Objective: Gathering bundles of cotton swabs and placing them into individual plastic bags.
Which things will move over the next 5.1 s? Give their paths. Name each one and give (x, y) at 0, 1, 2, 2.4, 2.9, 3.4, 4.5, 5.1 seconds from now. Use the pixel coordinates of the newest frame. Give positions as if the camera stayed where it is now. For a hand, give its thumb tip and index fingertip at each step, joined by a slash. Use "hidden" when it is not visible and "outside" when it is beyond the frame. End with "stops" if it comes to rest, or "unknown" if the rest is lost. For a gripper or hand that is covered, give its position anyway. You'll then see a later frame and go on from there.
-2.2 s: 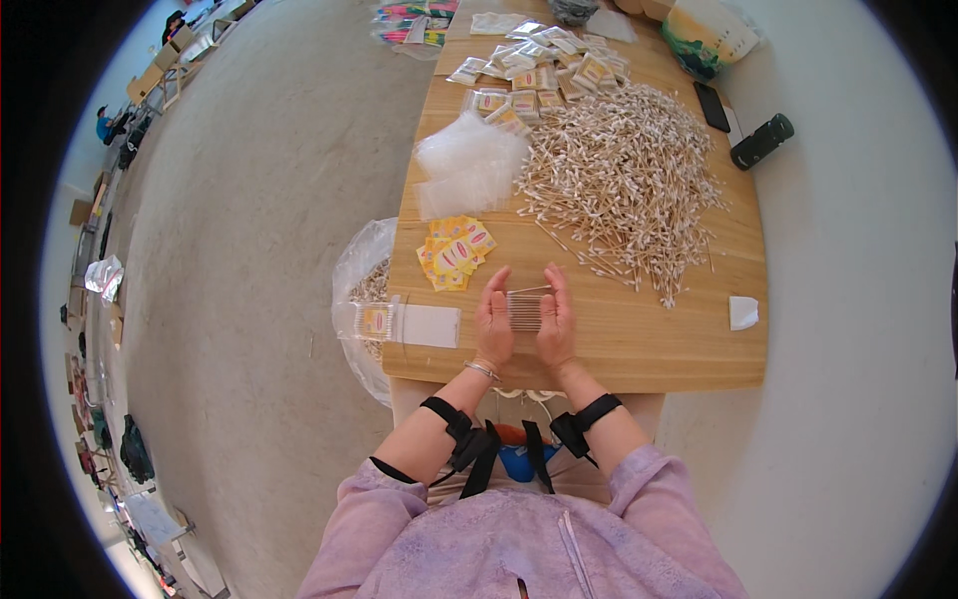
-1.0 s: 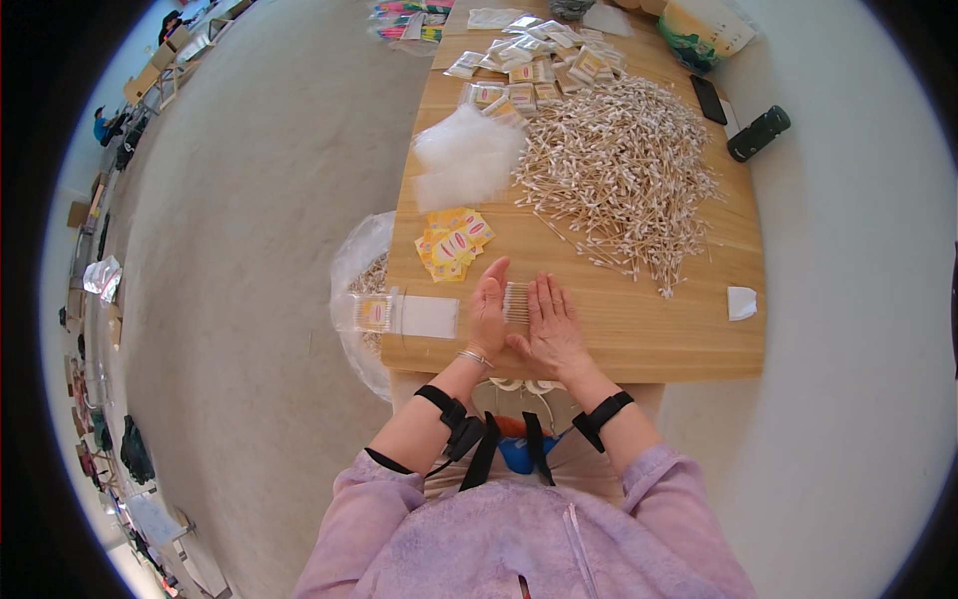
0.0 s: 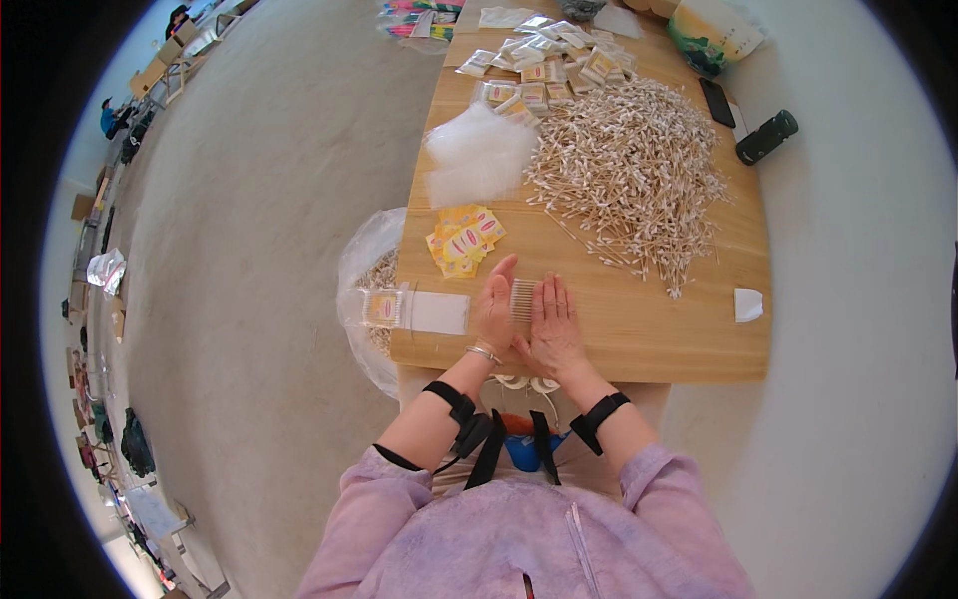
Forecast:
bundle of cotton swabs: (524, 302) (523, 300) (524, 299) (526, 297) (527, 298) (524, 299) (513, 317) (465, 308)
left hand: (499, 273)/(510, 258) (538, 362)/(520, 311) (541, 345)/(519, 296) (542, 346)/(520, 296) (541, 335)/(516, 289) (534, 326)/(515, 283) (496, 293)/(497, 272) (439, 289)/(454, 270)
right hand: (510, 338)/(541, 285) (515, 335)/(540, 281) (522, 331)/(539, 281) (524, 328)/(540, 280) (521, 328)/(540, 281) (513, 337)/(539, 281) (501, 343)/(531, 293) (452, 331)/(481, 291)

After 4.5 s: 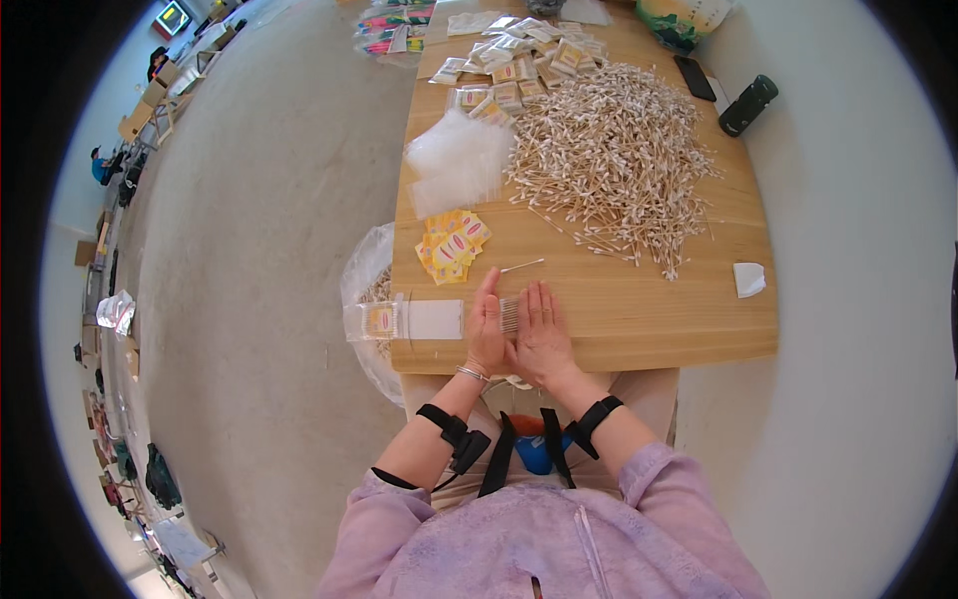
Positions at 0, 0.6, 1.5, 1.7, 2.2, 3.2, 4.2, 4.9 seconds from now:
bundle of cotton swabs: (512, 316) (465, 312) (443, 319) (444, 319) (423, 320) (421, 316) (397, 321) hidden
single cotton swab: (522, 265) (522, 265) (522, 265) (522, 265) (522, 265) (522, 265) (522, 265) (526, 289)
left hand: (490, 293)/(491, 272) (433, 295)/(448, 275) (407, 304)/(422, 284) (405, 305)/(420, 286) (373, 307)/(358, 290) (359, 303)/(382, 287) (367, 307)/(366, 297) (524, 292)/(525, 286)
right hand: (502, 343)/(527, 290) (453, 336)/(477, 293) (436, 349)/(451, 300) (435, 353)/(449, 302) (413, 350)/(432, 299) (409, 315)/(422, 277) (465, 285)/(456, 247) (636, 259)/(651, 246)

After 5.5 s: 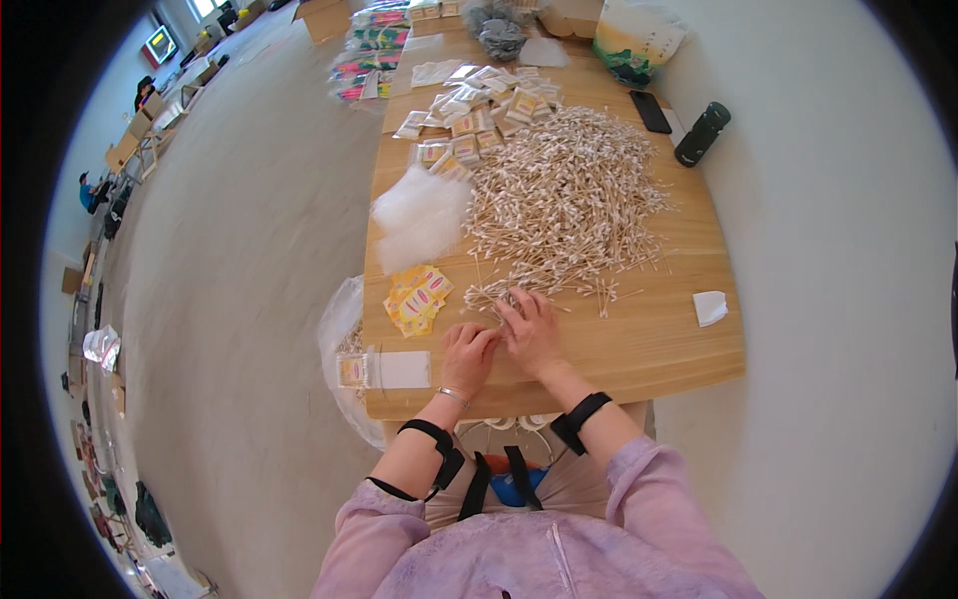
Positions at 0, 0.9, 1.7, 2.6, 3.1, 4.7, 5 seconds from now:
bundle of cotton swabs: (495, 298) (498, 333) (504, 344) (505, 346) (510, 345) (485, 350) (488, 338)
left hand: (495, 342)/(494, 338) (490, 337)/(485, 325) (495, 351)/(495, 344) (498, 352)/(494, 341) (501, 353)/(495, 329) (457, 324)/(457, 310) (457, 323)/(459, 311)
right hand: (507, 324)/(503, 303) (515, 338)/(516, 333) (540, 319)/(538, 317) (503, 298)/(504, 293) (537, 331)/(529, 318) (482, 381)/(496, 331) (482, 375)/(499, 325)

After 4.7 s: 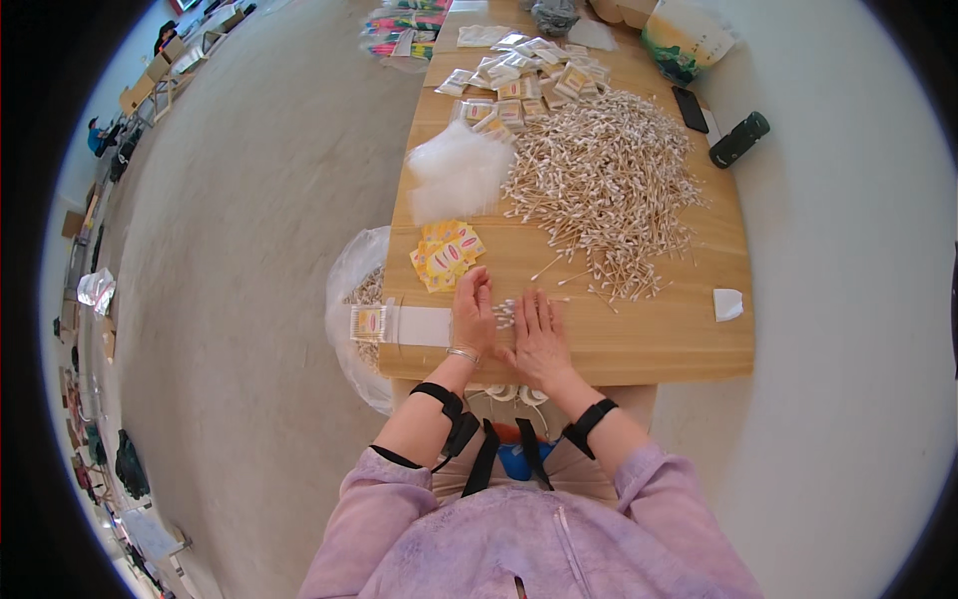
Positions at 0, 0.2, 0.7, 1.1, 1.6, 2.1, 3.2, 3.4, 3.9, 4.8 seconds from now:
left hand: (484, 283)/(485, 269) (484, 282)/(487, 270) (480, 281)/(481, 265) (493, 293)/(493, 273) (484, 283)/(487, 265) (479, 279)/(486, 262) (492, 283)/(499, 264) (480, 282)/(492, 264) (508, 355)/(505, 322) (533, 370)/(514, 318)
right hand: (502, 345)/(522, 295) (501, 338)/(526, 290) (554, 312)/(576, 282) (539, 312)/(554, 280) (537, 300)/(545, 272) (545, 292)/(546, 272) (526, 299)/(533, 269) (506, 336)/(528, 289) (502, 351)/(529, 289) (509, 341)/(527, 287)

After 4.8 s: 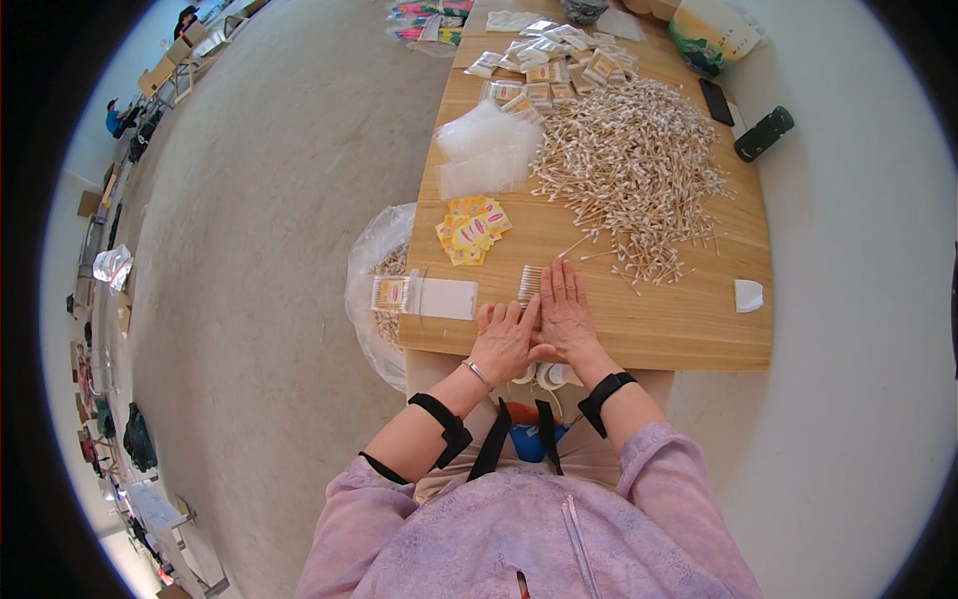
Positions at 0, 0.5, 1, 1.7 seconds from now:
left hand: (552, 350)/(536, 297) (555, 349)/(535, 295) (554, 340)/(535, 290) (555, 325)/(532, 276)

